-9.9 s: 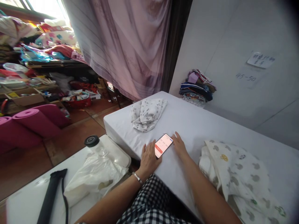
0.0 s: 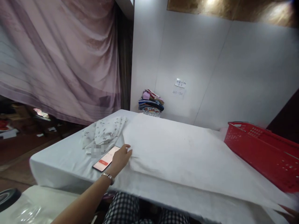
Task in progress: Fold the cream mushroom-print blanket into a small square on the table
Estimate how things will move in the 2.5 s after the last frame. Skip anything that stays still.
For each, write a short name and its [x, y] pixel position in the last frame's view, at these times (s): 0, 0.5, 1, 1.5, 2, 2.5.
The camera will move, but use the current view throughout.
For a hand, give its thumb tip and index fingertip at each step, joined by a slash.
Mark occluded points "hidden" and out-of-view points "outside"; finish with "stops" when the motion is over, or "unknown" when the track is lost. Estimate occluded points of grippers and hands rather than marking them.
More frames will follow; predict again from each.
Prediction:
cream mushroom-print blanket: [192, 156] [186, 159] [183, 156] [184, 155] [184, 158] [186, 160]
left hand: [130, 150]/[129, 148] [123, 164]/[122, 161] [136, 163]/[136, 155] [138, 162]/[138, 156] [141, 155]/[138, 153] [142, 153]/[137, 149]

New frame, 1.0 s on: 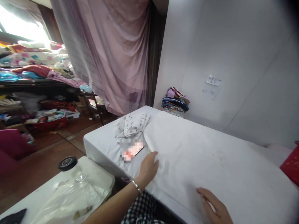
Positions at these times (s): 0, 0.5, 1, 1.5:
left hand: [158, 162]/[158, 154] [160, 161]/[160, 155] [163, 154]/[159, 151] [163, 153]/[159, 147]

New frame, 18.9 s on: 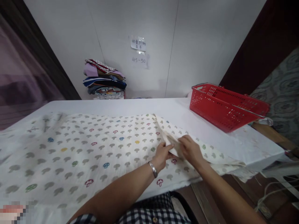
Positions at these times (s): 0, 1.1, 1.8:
cream mushroom-print blanket: [114, 152] [113, 154] [131, 153]
left hand: [174, 144]/[171, 144] [177, 145]/[175, 149] [158, 122]/[160, 118]
right hand: [182, 143]/[178, 141] [178, 153]/[174, 150] [209, 115]/[206, 114]

